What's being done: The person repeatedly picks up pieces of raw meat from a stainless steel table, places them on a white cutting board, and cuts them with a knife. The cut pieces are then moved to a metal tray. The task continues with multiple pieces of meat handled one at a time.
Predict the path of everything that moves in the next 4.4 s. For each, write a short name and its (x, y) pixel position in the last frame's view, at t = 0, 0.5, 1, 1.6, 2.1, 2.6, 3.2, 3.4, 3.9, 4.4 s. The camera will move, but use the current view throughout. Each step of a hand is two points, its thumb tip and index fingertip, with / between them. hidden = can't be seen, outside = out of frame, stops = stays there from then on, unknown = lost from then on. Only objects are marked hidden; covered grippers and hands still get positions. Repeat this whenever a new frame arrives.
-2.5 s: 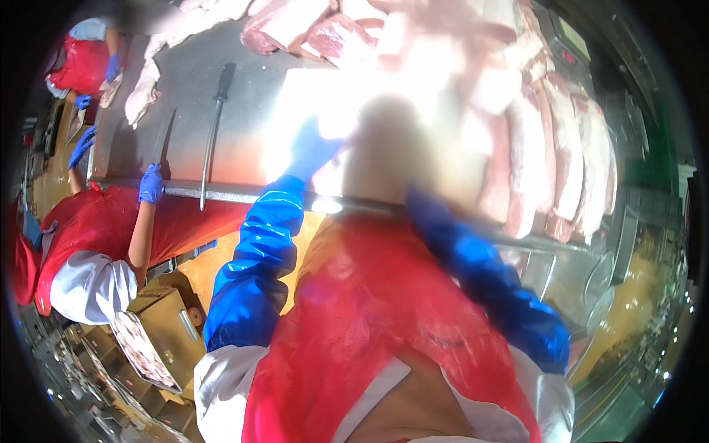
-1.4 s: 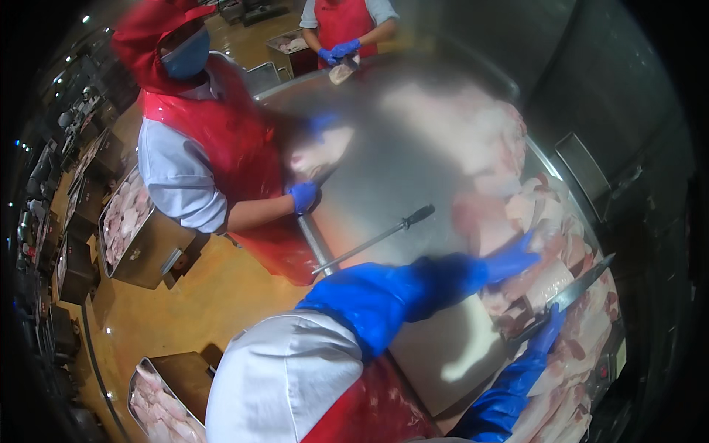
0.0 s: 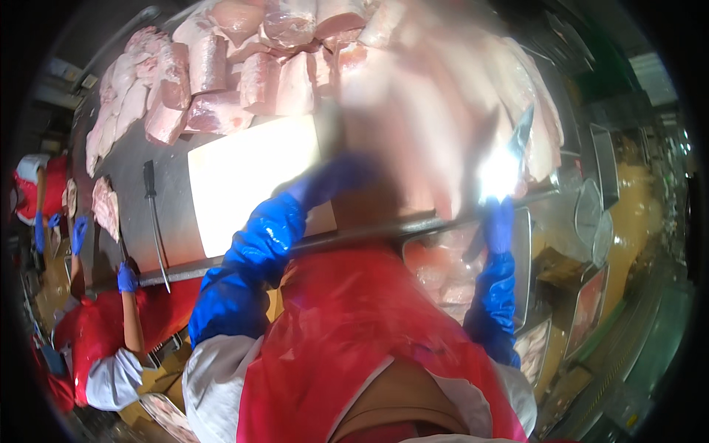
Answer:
large butcher knife: (510, 161) (467, 122) (381, 92) (290, 147) (284, 125) (328, 118) (295, 130) (282, 124) (280, 146) (242, 154)
long raw pork loin: (443, 155) (437, 119) (345, 142) (295, 140) (283, 151) (274, 146) (258, 174) (259, 176) (253, 203) (254, 194)
left hand: (355, 160)/(372, 158) (414, 133)/(420, 128) (301, 142)/(316, 120) (239, 190)/(222, 170) (266, 207)/(233, 181) (278, 178)/(247, 134) (245, 235)/(212, 205) (244, 236)/(212, 206) (236, 235)/(217, 215) (237, 235)/(208, 199)
right hand: (487, 193)/(486, 186) (472, 140)/(458, 137) (371, 172)/(363, 160) (281, 162)/(287, 158) (281, 143)/(285, 136) (322, 144)/(324, 143) (307, 167)/(309, 154) (298, 158)/(301, 136) (295, 188)/(295, 191) (287, 193)/(287, 184)

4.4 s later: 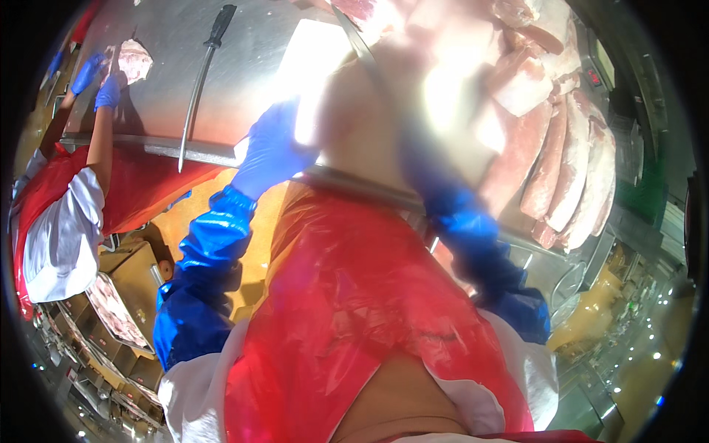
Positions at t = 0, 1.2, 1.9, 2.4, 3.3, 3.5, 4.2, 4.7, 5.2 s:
large butcher knife: (371, 66) (499, 69) (500, 98) (351, 67) (468, 108) (492, 91) (596, 39) (440, 44) (491, 151)
long raw pork loin: (343, 111) (303, 105) (346, 109) (349, 124) (379, 89) (408, 69) outside outside outside
left hand: (317, 150)/(302, 90) (433, 97)/(433, 85) (367, 117)/(363, 62) (342, 156)/(323, 94) (375, 85)/(383, 80) (418, 85)/(420, 64) outside (313, 130)/(314, 122) (374, 173)/(381, 166)
right hand: (402, 137)/(404, 126) (464, 116)/(462, 108) (469, 138)/(465, 140) (384, 145)/(387, 133) (450, 137)/(445, 128) (481, 110)/(481, 101) (567, 22)/(563, 24) (407, 98)/(402, 101) (460, 171)/(460, 166)

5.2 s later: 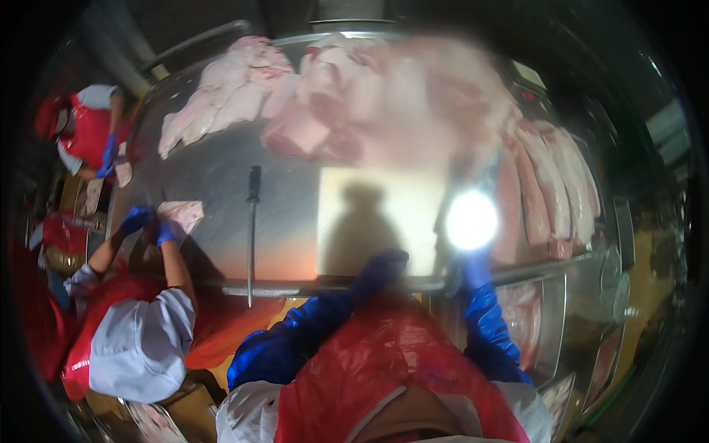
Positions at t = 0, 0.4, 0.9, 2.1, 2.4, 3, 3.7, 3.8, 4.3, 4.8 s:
large butcher knife: (476, 210) (527, 215) (522, 197) (435, 194) (465, 206) (451, 189) (365, 203) (366, 206) (415, 204) (463, 202)
long pink pork loin: (507, 210) (507, 210) (492, 192) (318, 239) (336, 241) (370, 228) (363, 248) (362, 247) (359, 229) (383, 173)
left hand: (402, 266)/(405, 260) (488, 241)/(485, 228) (504, 209)/(503, 212) (280, 251)/(301, 249) (306, 261)/(311, 246) (371, 219)/(355, 183) (363, 255)/(337, 216) (364, 253)/(344, 217) (362, 255)/(350, 219) (362, 187)/(356, 158)
right hand: (462, 236)/(461, 233) (520, 239)/(517, 232) (520, 221)/(515, 215) (430, 225)/(428, 215) (452, 236)/(451, 228) (446, 225)/(442, 223) (388, 232)/(389, 226) (397, 241)/(398, 236) (416, 264)/(415, 260) (450, 240)/(451, 244)

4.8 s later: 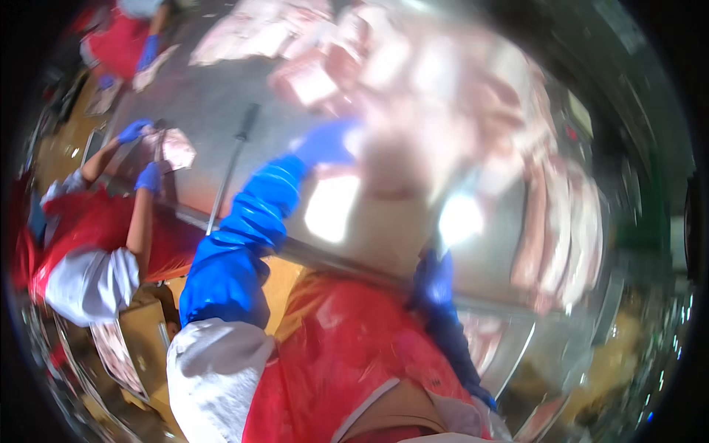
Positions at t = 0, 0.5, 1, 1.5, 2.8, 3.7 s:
large butcher knife: (460, 216) (444, 176) (431, 190) (534, 39) (480, 226) (589, 275)
long pink pork loin: (382, 155) (362, 156) (372, 214) (481, 55) (520, 83) (520, 83)
left hand: (356, 162)/(362, 129) (363, 160)/(369, 122) (380, 205)/(389, 204) (460, 34)/outside (413, 80)/(427, 68) (492, 264)/(492, 255)
right hand: (431, 249)/(430, 254) (429, 199)/(432, 194) (421, 205)/(427, 195) (512, 49)/(507, 46) (457, 247)/(453, 245) (586, 258)/(580, 259)

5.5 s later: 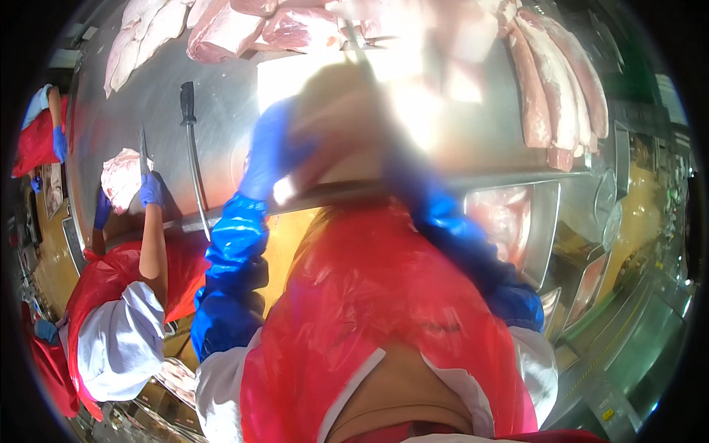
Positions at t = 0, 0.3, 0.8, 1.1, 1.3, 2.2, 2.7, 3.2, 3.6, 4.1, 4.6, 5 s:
large butcher knife: (360, 55) (400, 116) (439, 187) (477, 122) (497, 71) (485, 55) hidden hidden hidden (322, 109) (442, 96) (482, 96)
slender raw pork loin: (332, 138) (325, 131) (340, 105) (282, 113) (282, 113) (316, 118) (309, 141) (315, 141) (314, 136) (315, 134) (326, 73) (369, 94)
short pork loin chunk: hidden hidden (427, 110) (444, 127) (444, 134) (508, 79) (508, 79) (508, 79) (508, 79) (508, 79) (508, 79) hidden
left hand: (311, 135)/(296, 99) (341, 158)/(331, 106) (358, 109)/(343, 64) (437, 132)/(417, 101) (440, 127)/(431, 94) (354, 118)/(323, 78) (324, 171)/(279, 119) (286, 155)/(236, 115) (316, 160)/(285, 109) (326, 148)/(302, 116) (290, 75)/(295, 66) (398, 92)/(394, 82)
right hand: (391, 143)/(394, 137) (391, 164)/(393, 151) (451, 228)/(457, 224) (476, 142)/(473, 133) (476, 122)/(472, 110) (471, 93)/(471, 90) (371, 152)/(368, 141) (369, 153)/(361, 144) (367, 153)/(362, 144) (360, 149)/(357, 140) (427, 149)/(421, 135) (475, 121)/(464, 119)

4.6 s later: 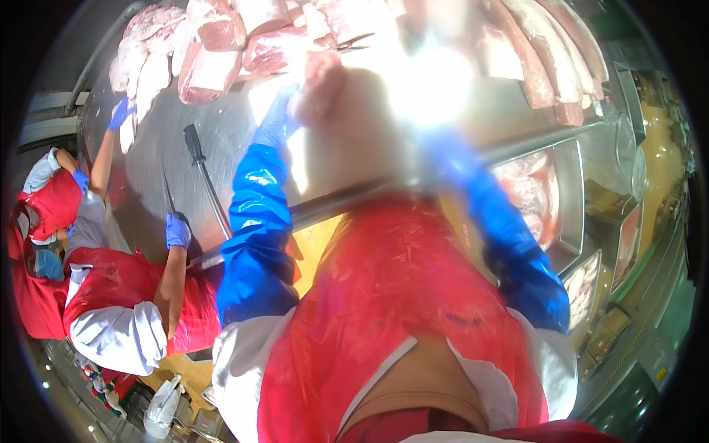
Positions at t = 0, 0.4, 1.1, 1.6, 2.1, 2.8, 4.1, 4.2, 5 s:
large butcher knife: (430, 83) (469, 74) (566, 31) (555, 25) (503, 3) (335, 66) (439, 75) hidden hidden
slender raw pork loin: (318, 89) (361, 98) outside outside hidden hidden hidden hidden hidden
fat-covered pork loin: (526, 61) (526, 61) (526, 61) (533, 41) (443, 93) (336, 151) (278, 173) (287, 173) (295, 156)
pork loin end chunk: hidden hidden hidden hidden hidden (392, 81) (459, 110) (464, 125) (464, 125)
left hand: (283, 97)/(288, 89) (385, 89)/(383, 81) outside (537, 45)/(538, 52) (447, 34)/(454, 38) (343, 170)/(322, 138) (365, 127)/(332, 89) (296, 188)/(254, 168) (311, 180)/(262, 141)
right hand: (427, 138)/(420, 127) (469, 100)/(459, 100) (558, 56)/(554, 52) (555, 54)/(547, 48) (513, 81)/(501, 61) (403, 138)/(404, 127) (467, 142)/(467, 133) (385, 155)/(379, 143) (364, 155)/(363, 149)

